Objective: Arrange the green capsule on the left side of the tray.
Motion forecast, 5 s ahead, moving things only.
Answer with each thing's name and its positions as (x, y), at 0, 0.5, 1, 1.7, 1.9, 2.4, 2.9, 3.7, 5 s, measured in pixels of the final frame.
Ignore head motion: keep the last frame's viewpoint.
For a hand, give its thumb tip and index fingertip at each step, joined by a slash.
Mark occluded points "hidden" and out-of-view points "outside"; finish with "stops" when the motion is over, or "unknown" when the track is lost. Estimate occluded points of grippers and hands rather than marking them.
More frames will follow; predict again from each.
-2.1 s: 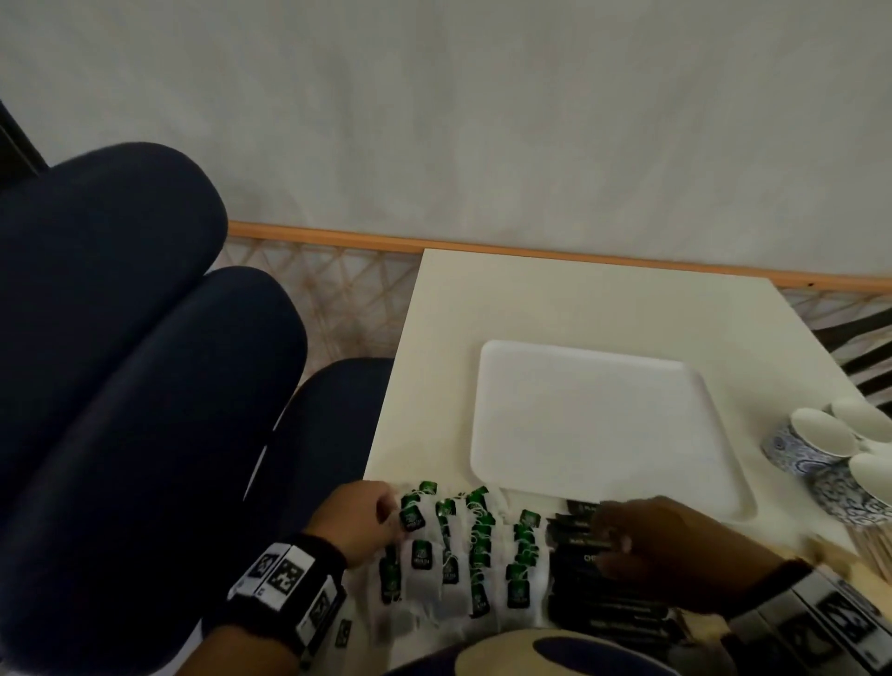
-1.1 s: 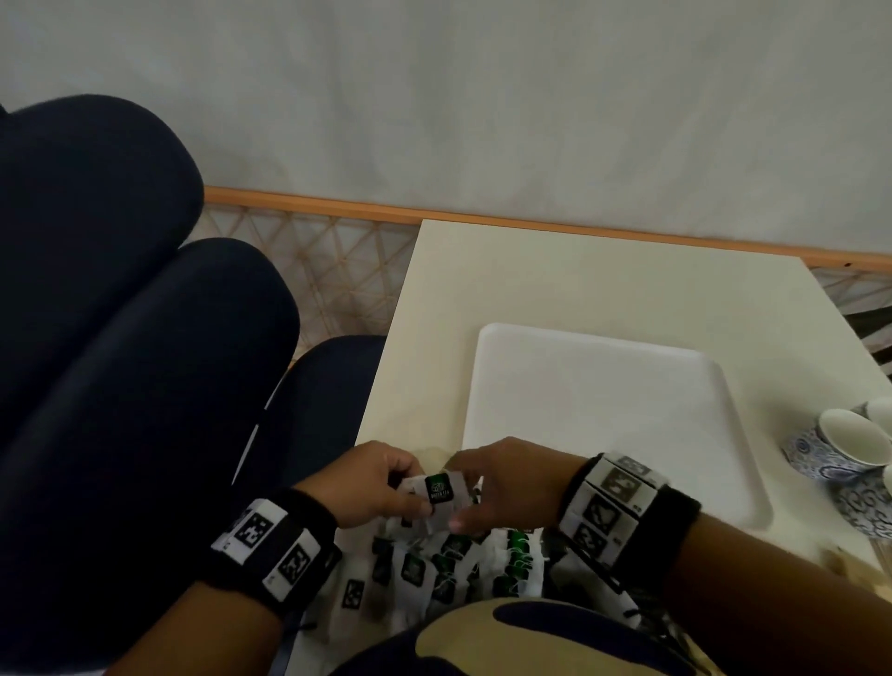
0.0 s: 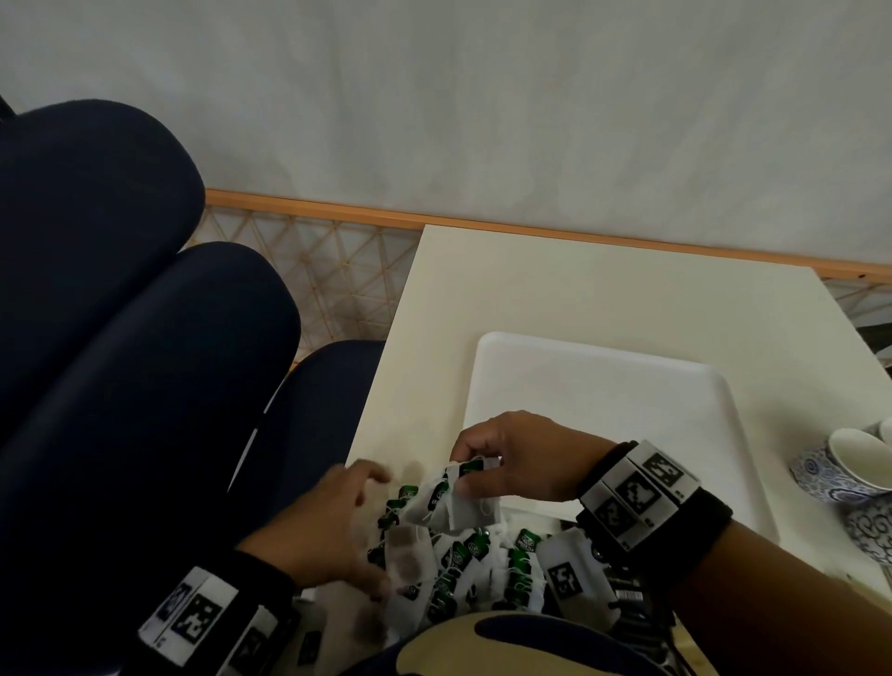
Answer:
white tea bag with green tag: hidden (488, 351) (509, 313) (510, 303) (515, 296) (519, 290) (514, 296) (515, 293) (532, 268)
white tea bag with green tag: hidden hidden (465, 365) (466, 349) (472, 340) (482, 336) (476, 337) (473, 339) (501, 332)
left hand: (394, 594)/(402, 483) (459, 402)/(474, 393) (469, 374)/(469, 373) (465, 353)/(469, 357) (470, 345)/(472, 347) (475, 350)/(478, 344) (471, 348)/(471, 343) (468, 352)/(471, 348) (485, 304)/(474, 321)
right hand: (453, 484)/(453, 478) (468, 384)/(474, 362) (490, 365)/(509, 386) (502, 333)/(500, 340) (506, 333)/(510, 343) (515, 317)/(510, 320) (515, 323)/(512, 334) (515, 322)/(513, 325) (510, 330)/(515, 341)

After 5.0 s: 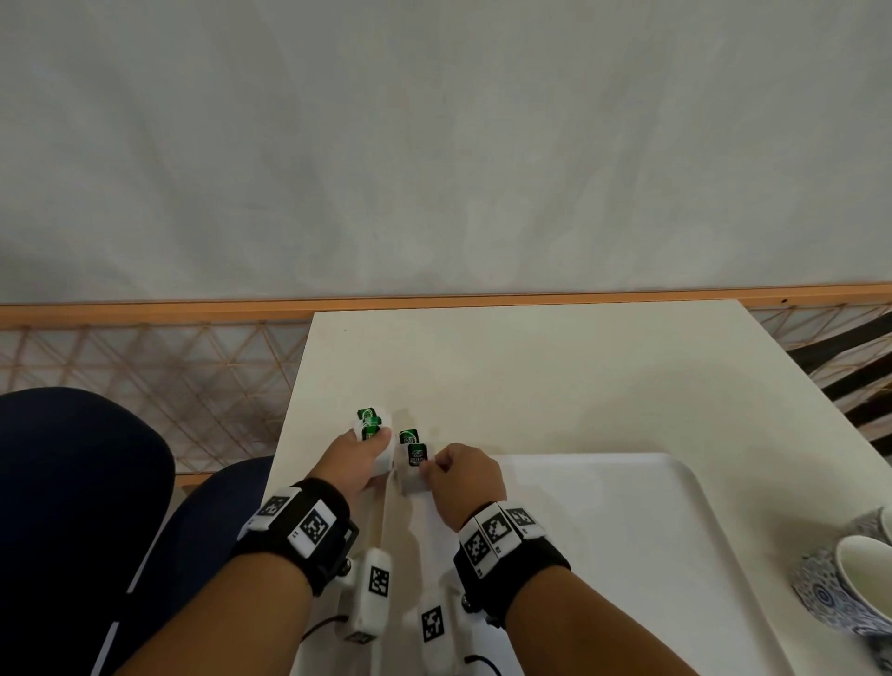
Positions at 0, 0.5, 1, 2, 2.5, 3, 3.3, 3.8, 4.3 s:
white tea bag with green tag: (372, 438) (371, 437) (374, 431) (403, 489) (414, 478) (413, 472) hidden hidden hidden
white tea bag with green tag: hidden hidden hidden (400, 452) (356, 458) (373, 468) (393, 468) (412, 476) hidden
white tea bag with green tag: hidden hidden hidden (365, 454) (321, 455) (336, 463) (355, 460) (347, 468) (396, 476)
left hand: (390, 424)/(385, 437) (392, 422)/(389, 434) (389, 423)/(395, 431) (397, 471)/(410, 456) (348, 462)/(351, 458) (362, 472)/(366, 471) (384, 470)/(396, 458) (347, 461)/(354, 471) (393, 472)/(397, 488)
right hand: (426, 456)/(435, 471) (428, 455)/(441, 468) (419, 475)/(442, 463) (410, 477)/(428, 466) (423, 469)/(426, 471) (423, 456)/(441, 463) (413, 452)/(423, 478) (422, 471)/(431, 484) (412, 460)/(420, 483)

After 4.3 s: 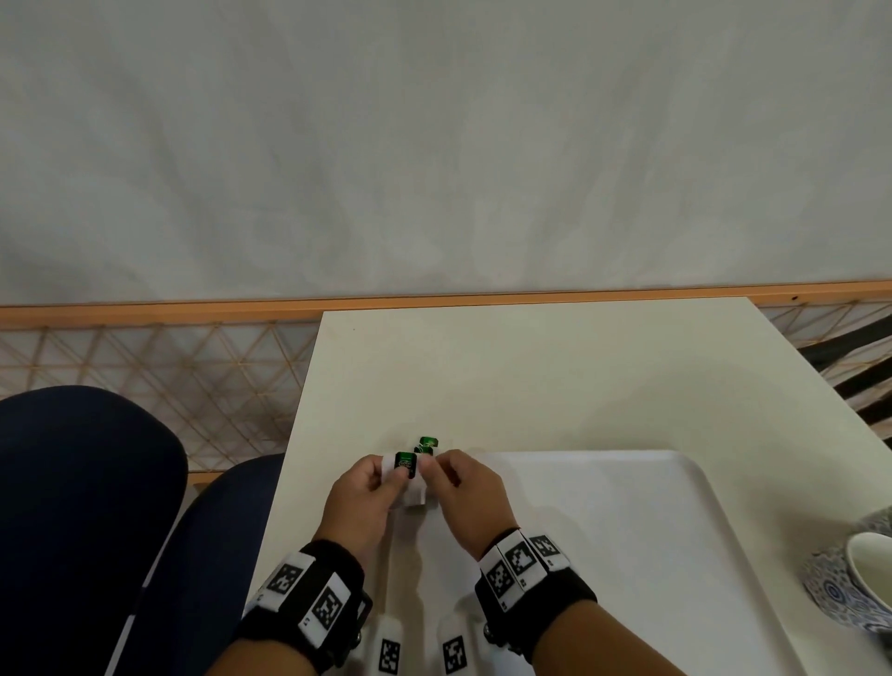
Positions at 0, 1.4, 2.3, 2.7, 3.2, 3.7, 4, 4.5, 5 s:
white tea bag with green tag: (406, 473) (423, 476) stops
left hand: (402, 469)/(406, 484) (365, 549)/(367, 538) outside outside outside outside outside outside outside
right hand: (421, 456)/(429, 479) (394, 596)/(407, 568) outside outside outside outside outside outside outside

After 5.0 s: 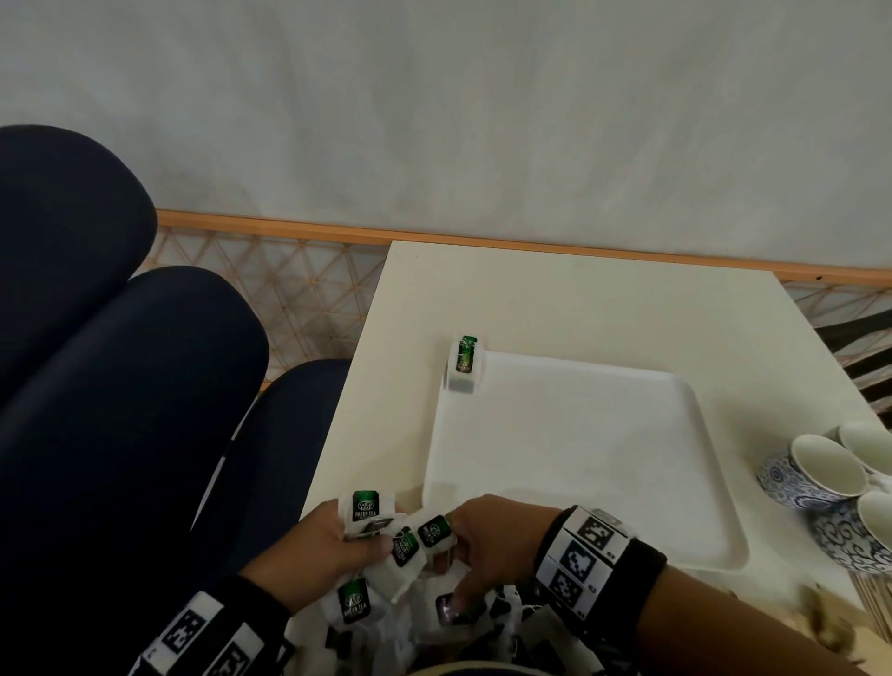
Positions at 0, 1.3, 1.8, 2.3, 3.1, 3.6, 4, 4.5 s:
white tea bag with green tag: (446, 608) (463, 373) (464, 359) hidden hidden hidden hidden hidden
white tea bag with green tag: (433, 534) (437, 397) (445, 380) (467, 376) (461, 375) (462, 372) hidden hidden
white tea bag with green tag: (354, 602) (413, 434) (423, 424) (430, 433) (424, 421) (437, 421) (458, 394) (456, 388)
white tea bag with green tag: hidden hidden hidden hidden hidden (414, 398) (394, 392) (415, 397)
white tea bag with green tag: (375, 527) (415, 384) (418, 378) (411, 393) (399, 379) (403, 370) (373, 364) (397, 371)
white tea bag with green tag: (365, 505) (404, 371) (408, 367) (402, 378) (388, 366) (391, 357) (357, 354) (384, 360)
left hand: (394, 545)/(418, 523) (425, 399)/(432, 396) (434, 388)/(439, 382) (426, 412)/(429, 393) (418, 396)/(422, 378) (425, 385)/(425, 367) (396, 377)/(391, 356) (415, 387)/(416, 366)
right hand: (448, 608)/(440, 564) (467, 370)/(478, 370) (442, 380)/(453, 392) (472, 373)/(495, 386) (461, 361)/(481, 366) (439, 422)/(455, 412) (464, 388)/(474, 398) (465, 378)/(478, 388)

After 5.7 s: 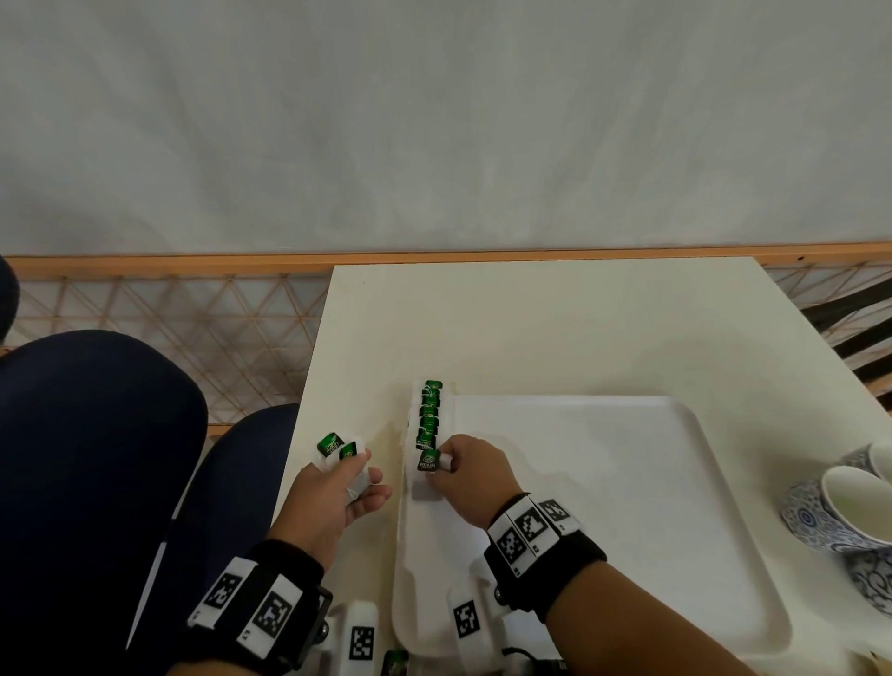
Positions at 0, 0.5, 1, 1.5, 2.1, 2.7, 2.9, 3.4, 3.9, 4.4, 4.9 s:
white tea bag with green tag: (350, 457) (361, 464) (408, 470) (424, 472) hidden hidden hidden hidden hidden hidden hidden
white tea bag with green tag: (330, 446) (342, 449) (375, 464) (348, 458) (407, 475) (425, 487) stops
left hand: (364, 454)/(374, 456) (373, 472)/(384, 459) (411, 487)/(422, 462) (360, 458)/(366, 465) (410, 485)/(419, 499) (416, 509)/(395, 487) (417, 506)/(405, 498) (398, 519)/(385, 499) outside/(310, 648) outside outside/(323, 674)
right hand: (437, 464)/(440, 467) (439, 454)/(443, 439) (406, 472)/(416, 471) (427, 464)/(449, 476) (412, 476)/(427, 491) (436, 476)/(455, 476) (444, 479)/(460, 472) (436, 510)/(445, 506) outside/(366, 646) outside/(333, 635) outside

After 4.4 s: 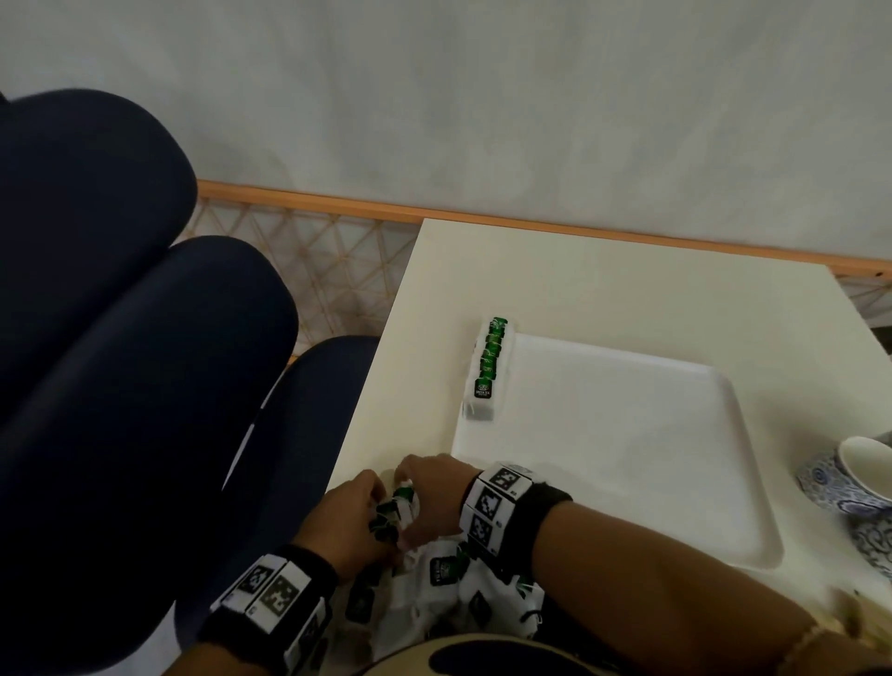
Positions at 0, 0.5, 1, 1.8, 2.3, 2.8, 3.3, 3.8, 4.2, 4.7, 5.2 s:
white tea bag with green tag: hidden hidden (431, 466) (469, 413) (482, 406) (481, 402) (484, 390) hidden hidden hidden hidden
white tea bag with green tag: hidden hidden hidden (426, 405) (421, 408) (446, 405) (468, 414) (478, 410) hidden hidden hidden
white tea bag with green tag: hidden hidden hidden hidden hidden hidden (430, 397) (434, 404) (455, 414) (480, 427) (477, 426)
white tea bag with green tag: hidden hidden hidden hidden hidden hidden (433, 381) (434, 388) (447, 400) (426, 423) (440, 424)
left hand: (402, 549)/(383, 503) (403, 548)/(395, 494) (445, 474)/(457, 444) (436, 391)/(451, 391) (425, 397)/(432, 400) (444, 404)/(455, 399) (439, 403)/(447, 402) (436, 410)/(447, 410) (456, 424)/(468, 410) (427, 428)/(431, 413) (439, 433)/(439, 415)
right hand: (396, 547)/(400, 480) (398, 531)/(401, 513) (428, 442)/(432, 437) (474, 402)/(485, 406) (491, 394)/(497, 404) (487, 387)/(503, 390) (475, 414)/(489, 427) (488, 406)/(500, 419) (467, 389)/(470, 403) (485, 407)/(489, 419) (487, 404)/(497, 413)

